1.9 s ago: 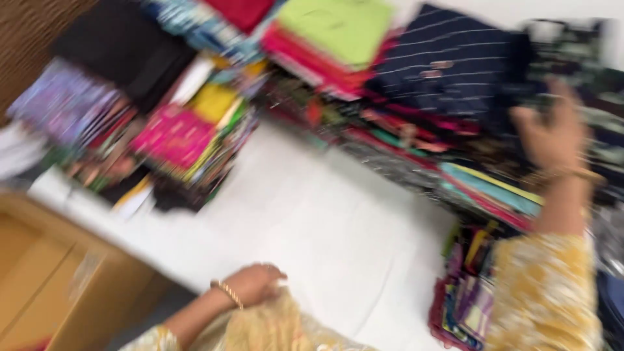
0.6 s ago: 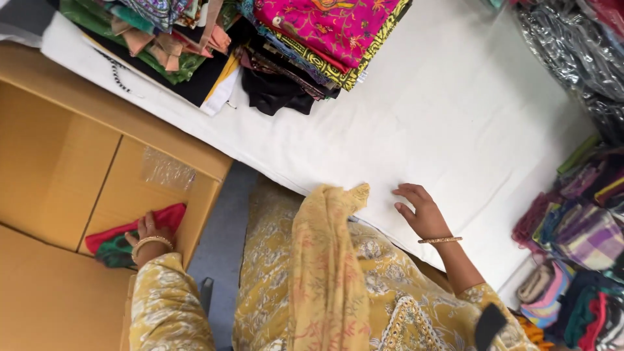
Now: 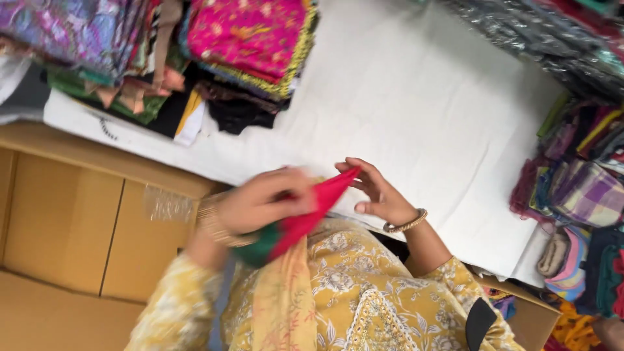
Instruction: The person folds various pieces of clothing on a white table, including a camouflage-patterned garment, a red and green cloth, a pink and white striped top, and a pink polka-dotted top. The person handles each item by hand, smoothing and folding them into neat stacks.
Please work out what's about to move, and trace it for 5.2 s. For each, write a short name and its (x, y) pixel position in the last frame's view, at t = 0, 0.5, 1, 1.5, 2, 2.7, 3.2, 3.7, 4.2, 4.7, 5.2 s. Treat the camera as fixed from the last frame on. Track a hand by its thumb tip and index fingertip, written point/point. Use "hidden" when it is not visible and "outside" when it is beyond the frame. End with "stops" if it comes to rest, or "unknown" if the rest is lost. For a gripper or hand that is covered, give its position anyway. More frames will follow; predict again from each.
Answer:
red and green cloth: (297, 222) (424, 113) (426, 119) (418, 130) (418, 157) (533, 74) (439, 160) (410, 136) (401, 126) (399, 131) (403, 146)
left hand: (298, 213)/(301, 211) (330, 133)/(336, 127) (368, 148)/(381, 127) (349, 156)/(339, 118) (307, 164)/(330, 145) (418, 7)/outside (329, 89)/(340, 78) (357, 50)/(362, 24) (318, 151)/(325, 129) (305, 119)/(290, 109) (299, 137)/(293, 123)
right hand: (352, 200)/(346, 163) (502, 191)/(507, 183) (408, 172)/(416, 156) (412, 167)/(414, 150) (509, 185)/(509, 179) outside (554, 223)/(559, 217) (532, 153)/(552, 143) (459, 199)/(475, 187) (464, 199)/(466, 202) (485, 207)/(490, 201)

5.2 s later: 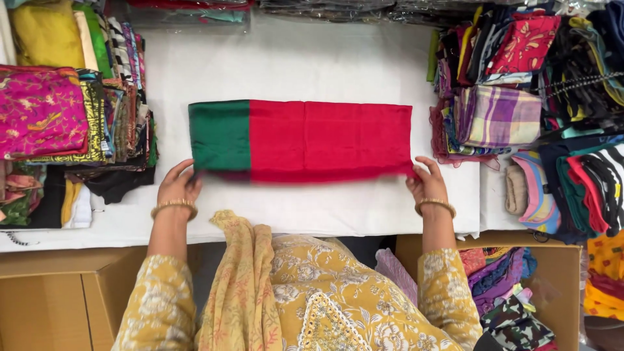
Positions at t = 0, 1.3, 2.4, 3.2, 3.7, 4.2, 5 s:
red and green cloth: (300, 140) (310, 129) (249, 113) (250, 119) (214, 113) (196, 119) outside
left hand: (194, 170)/(186, 160) (242, 121)/(224, 97) (212, 165)/(187, 136) (246, 128)/(238, 100) (226, 136)/(212, 108) (187, 128)/(172, 119) outside
right hand: (415, 168)/(419, 159) (391, 124)/(407, 105) (216, 118)/(223, 113) (293, 117)/(306, 111) (239, 101)/(248, 92) (222, 100)/(231, 99) outside/(13, 66)

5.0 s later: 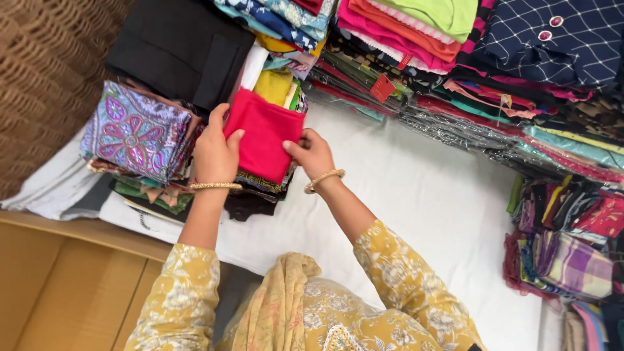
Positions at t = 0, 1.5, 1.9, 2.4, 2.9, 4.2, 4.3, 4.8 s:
red and green cloth: (263, 135) (327, 167) stops
pink and white striped top: outside outside outside outside (434, 238) (466, 200) (452, 207) (426, 209)
left hand: (245, 132)/(227, 105) (427, 272)/(435, 252) (450, 280)/(455, 262) (533, 319)/(527, 300) (355, 234)/(345, 222) (401, 207)/(404, 184) (375, 220)/(375, 199) (353, 220)/(341, 203)
right hand: (289, 143)/(292, 137) outside outside outside (461, 303)/(461, 288) (556, 295)/(567, 284) (517, 308)/(522, 295) (479, 282)/(491, 276)

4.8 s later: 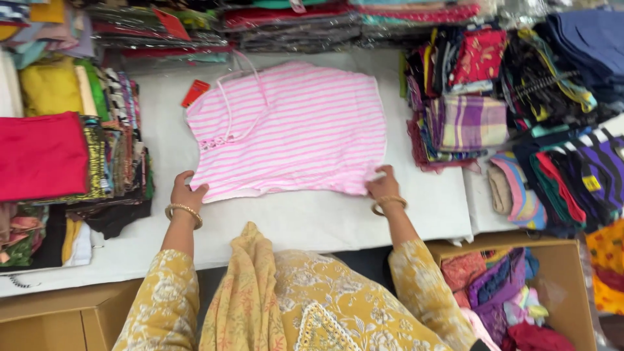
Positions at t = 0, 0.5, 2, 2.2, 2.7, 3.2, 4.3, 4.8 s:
pink and white striped top: (293, 135) (282, 142) (282, 184) (289, 174) (296, 149) stops
left hand: (207, 187)/(189, 175) (208, 203)/(191, 181) (215, 149)/(209, 144) (211, 130)/(203, 124) (247, 137)/(233, 115) (229, 147)/(225, 127) (242, 168)/(218, 134) (244, 171)/(223, 138)
right hand: (367, 184)/(378, 173) (351, 202)/(358, 180) (299, 173)/(298, 157) (359, 108)/(354, 108) (305, 146)/(303, 126) (292, 132)/(274, 112) (275, 149)/(268, 137) (344, 160)/(342, 147)

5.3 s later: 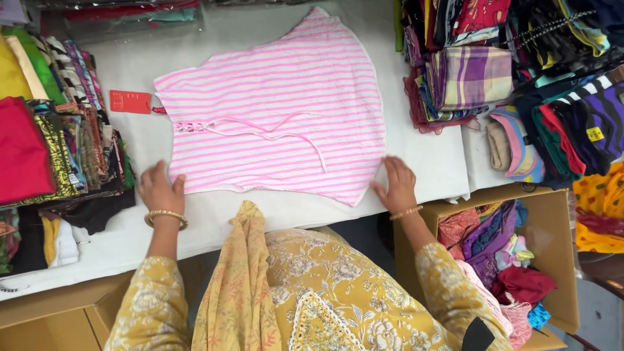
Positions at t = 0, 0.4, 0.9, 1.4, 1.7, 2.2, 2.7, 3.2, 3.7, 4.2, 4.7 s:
pink and white striped top: (278, 122) (279, 124) (278, 115) (275, 128) (274, 149) (273, 147) (275, 142) (284, 151) (282, 165) stops
left hand: (191, 179)/(171, 162) (186, 186)/(172, 183) (183, 183)/(178, 175) (171, 193)/(174, 197) (181, 215)/(181, 216) (173, 222)/(171, 209) (225, 185)/(221, 170) (185, 136)/(178, 130) (177, 146)/(179, 134) (192, 143)/(190, 127) (197, 149)/(188, 128)
right hand: (370, 182)/(381, 158) (365, 186)/(362, 176) (368, 145)/(377, 130) (372, 167)/(385, 154) (372, 187)/(386, 177) (322, 195)/(325, 170) (331, 149)/(330, 132) (342, 86)/(343, 71) (354, 153)/(346, 147) (358, 159)/(338, 145) (315, 143)/(316, 119)

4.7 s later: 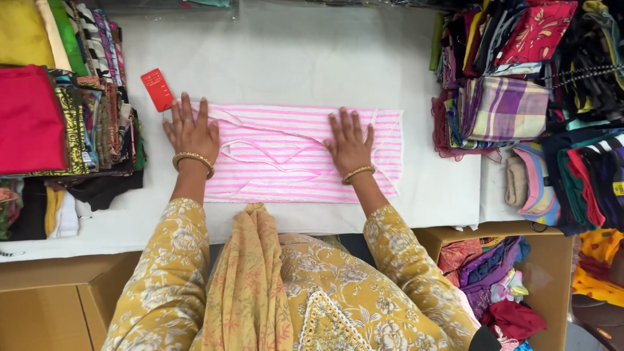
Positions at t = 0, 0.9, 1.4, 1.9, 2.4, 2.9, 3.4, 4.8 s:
pink and white striped top: (294, 154) (290, 151) (290, 148) (294, 150) (292, 144) (290, 145) (302, 148) (295, 139)
left hand: (211, 124)/(205, 101) (181, 209)/(187, 190) (188, 182)/(186, 179) (197, 177)/(189, 179) (193, 176)/(185, 178) (198, 169)/(189, 165) (336, 197)/(342, 171) (367, 196)/(370, 187)
right hand: (333, 138)/(338, 113) (331, 186)/(323, 168) (340, 188)/(344, 179) (361, 190)/(365, 180) (349, 158)/(356, 138) (392, 167)/(394, 153) (421, 179)/(419, 169) (382, 98)/(375, 97)

